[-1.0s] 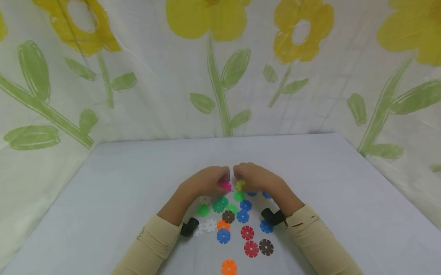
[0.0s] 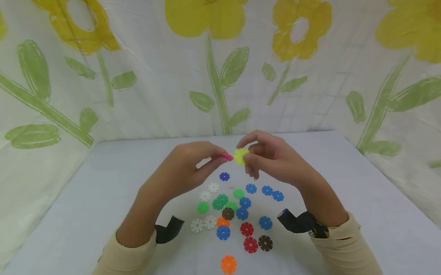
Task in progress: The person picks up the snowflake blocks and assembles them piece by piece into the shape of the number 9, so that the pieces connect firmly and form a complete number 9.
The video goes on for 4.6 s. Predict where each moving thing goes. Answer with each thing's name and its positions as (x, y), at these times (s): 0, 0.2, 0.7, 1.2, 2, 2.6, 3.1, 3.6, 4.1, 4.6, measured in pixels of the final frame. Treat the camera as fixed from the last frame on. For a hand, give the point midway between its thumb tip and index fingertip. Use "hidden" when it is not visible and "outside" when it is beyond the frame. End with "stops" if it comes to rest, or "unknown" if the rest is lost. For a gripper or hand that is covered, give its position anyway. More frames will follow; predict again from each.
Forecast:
pink snowflake block: (227, 157) (228, 157) (229, 157) (231, 158) (217, 162) (213, 164) (213, 164) (212, 167) (208, 163) (209, 158)
yellow snowflake block: (241, 157) (241, 158) (242, 160) (241, 160) (227, 162) (224, 163) (225, 164) (224, 165) (221, 162) (221, 156)
dark blue snowflake block: (225, 176) (225, 176) (225, 176) (225, 176) (225, 176) (234, 179) (239, 180) (243, 178) (239, 158) (239, 152)
right hand: (239, 155) (239, 157) (239, 158) (237, 158) (228, 158) (222, 179) (234, 183) (238, 181) (236, 160) (235, 156)

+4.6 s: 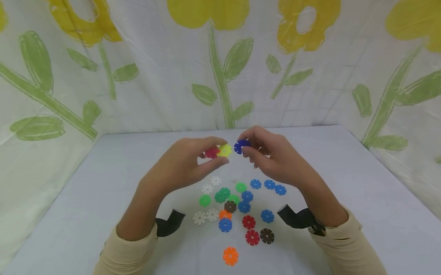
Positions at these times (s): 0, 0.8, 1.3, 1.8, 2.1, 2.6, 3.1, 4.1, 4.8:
pink snowflake block: (212, 153) (211, 159) (213, 162) (200, 184) (197, 182) (210, 179) (207, 187) (197, 197) (188, 196)
yellow snowflake block: (224, 150) (226, 160) (224, 163) (211, 181) (205, 177) (213, 175) (210, 175) (207, 187) (199, 187)
dark blue snowflake block: (242, 147) (237, 155) (234, 157) (221, 169) (215, 168) (217, 164) (214, 162) (219, 176) (215, 179)
orange snowflake block: (231, 256) (231, 256) (231, 256) (231, 256) (231, 256) (229, 257) (213, 226) (234, 172) (224, 179)
left hand: (224, 156) (225, 165) (223, 171) (215, 175) (210, 171) (210, 167) (208, 165) (214, 176) (210, 178)
right hand: (238, 150) (234, 155) (229, 158) (217, 172) (227, 226) (225, 256) (214, 233) (231, 182) (225, 187)

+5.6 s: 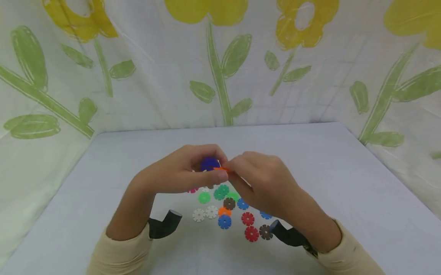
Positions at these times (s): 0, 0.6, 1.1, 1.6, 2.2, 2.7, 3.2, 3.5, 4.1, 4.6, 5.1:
pink snowflake block: (193, 189) (190, 165) (187, 161) hidden hidden hidden hidden hidden hidden hidden hidden
yellow snowflake block: (193, 178) (192, 166) (194, 165) (192, 159) (194, 160) (194, 161) (194, 164) (194, 164) (195, 165) (192, 164) (193, 161)
dark blue snowflake block: (210, 165) (203, 160) (201, 161) (200, 156) (201, 152) (201, 153) (200, 155) (200, 157) (201, 158) (198, 157) (199, 153)
orange snowflake block: (222, 170) (215, 167) (217, 165) (216, 158) (216, 154) (217, 154) (215, 157) (215, 158) (216, 160) (213, 159) (214, 156)
orange snowflake block: (225, 212) (225, 212) (226, 212) (228, 201) (235, 151) (234, 152) (234, 155) (233, 156) (231, 157) stops
left hand: (221, 175) (216, 173) (217, 171) (219, 164) (221, 160) (221, 160) (222, 162) (222, 163) (223, 166) (220, 165) (220, 162)
right hand: (221, 175) (219, 210) (224, 215) (226, 204) (230, 162) (228, 161) (228, 170) (228, 172) (227, 173) (224, 175) (247, 211)

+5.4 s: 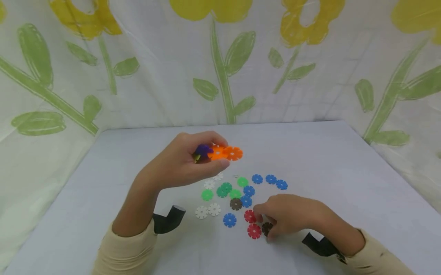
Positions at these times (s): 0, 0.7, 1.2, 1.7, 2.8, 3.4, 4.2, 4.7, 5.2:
yellow snowflake block: (197, 159) (198, 159) (200, 166) (203, 169) (208, 176) (211, 169) (207, 165) (208, 164) hidden
dark blue snowflake block: (203, 151) (203, 151) (207, 158) (209, 162) (216, 169) (215, 161) (211, 157) stops
orange snowflake block: (218, 154) (217, 154) (222, 162) (224, 167) (229, 176) (228, 164) (224, 159) (225, 158) (225, 154)
orange snowflake block: (234, 154) (233, 154) (239, 164) (241, 169) (244, 180) (242, 162) (238, 159) (239, 157) (239, 152)
brown snowflake block: (267, 228) (265, 220) (256, 191) (252, 183) (253, 194) (255, 170) (253, 165) (252, 164) (248, 160)
left hand: (224, 160) (224, 161) (227, 171) (230, 175) (234, 186) (236, 171) (233, 166) (239, 161) (239, 157)
right hand: (260, 234) (257, 230) (248, 185) (240, 170) (242, 179) (246, 165) (242, 170) (243, 168) (245, 165)

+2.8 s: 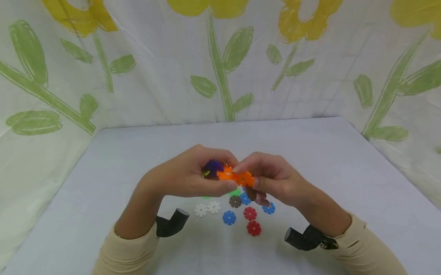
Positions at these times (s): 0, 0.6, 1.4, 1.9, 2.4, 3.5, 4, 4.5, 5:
pink snowflake block: hidden hidden (202, 161) (202, 161) hidden hidden (207, 180) (216, 193) (216, 195)
yellow snowflake block: (206, 174) (209, 167) (205, 163) (206, 162) hidden (202, 163) (207, 175) (212, 187) (211, 193)
dark blue snowflake block: (214, 167) (213, 159) (209, 155) (212, 157) (211, 155) (200, 154) (197, 162) hidden hidden
orange snowflake block: (227, 174) (226, 162) (222, 157) (223, 156) (223, 152) (209, 156) (207, 156) (217, 159) (220, 164)
orange snowflake block: (243, 178) (241, 160) (236, 157) (237, 154) (237, 150) (220, 153) (215, 151) (223, 153) (227, 157)
brown snowflake block: (251, 192) (252, 168) (250, 163) (249, 161) (246, 157) (233, 157) (228, 153) (236, 153) (240, 157)
brown snowflake block: (235, 201) (235, 201) (235, 201) (235, 201) (235, 201) (237, 197) (243, 160) (258, 152) (256, 158)
left hand: (233, 184) (234, 169) (231, 164) (238, 158) (238, 155) (231, 161) (228, 159) (236, 158) (239, 164)
right hand: (240, 177) (244, 162) (241, 168) (241, 165) (243, 162) (231, 205) (235, 167) (253, 150) (253, 156)

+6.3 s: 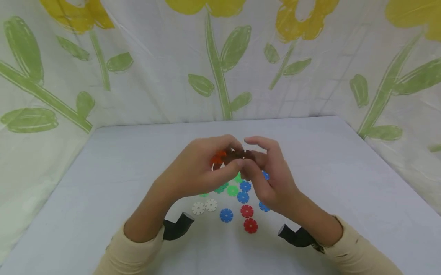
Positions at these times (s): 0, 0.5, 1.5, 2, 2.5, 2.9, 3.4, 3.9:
pink snowflake block: (208, 195) (205, 189) (204, 187) (216, 183) (218, 190) (226, 180) (230, 179) hidden
yellow snowflake block: hidden (199, 180) (197, 177) (210, 180) (213, 186) (214, 181) (215, 174) (216, 168)
dark blue snowflake block: hidden (199, 169) (197, 167) (203, 160) (209, 163) (213, 165) (217, 166) (214, 163)
orange snowflake block: (220, 156) (200, 140) (196, 137) (214, 150) (219, 157) (220, 156) (222, 159) hidden
brown snowflake block: (233, 156) (214, 133) (208, 132) (226, 148) hidden hidden hidden (221, 161)
brown snowflake block: (247, 156) (224, 136) (221, 136) (239, 154) (243, 163) (246, 159) (249, 159) (232, 159)
red snowflake block: (251, 225) (251, 225) (241, 193) (254, 165) (256, 173) (256, 169) (258, 166) (249, 162)
left hand: (240, 162) (219, 140) (216, 135) (234, 154) (239, 162) (240, 161) (242, 161) (246, 168)
right hand: (240, 155) (243, 219) (232, 193) (248, 158) (251, 161) (254, 160) (256, 156) (251, 153)

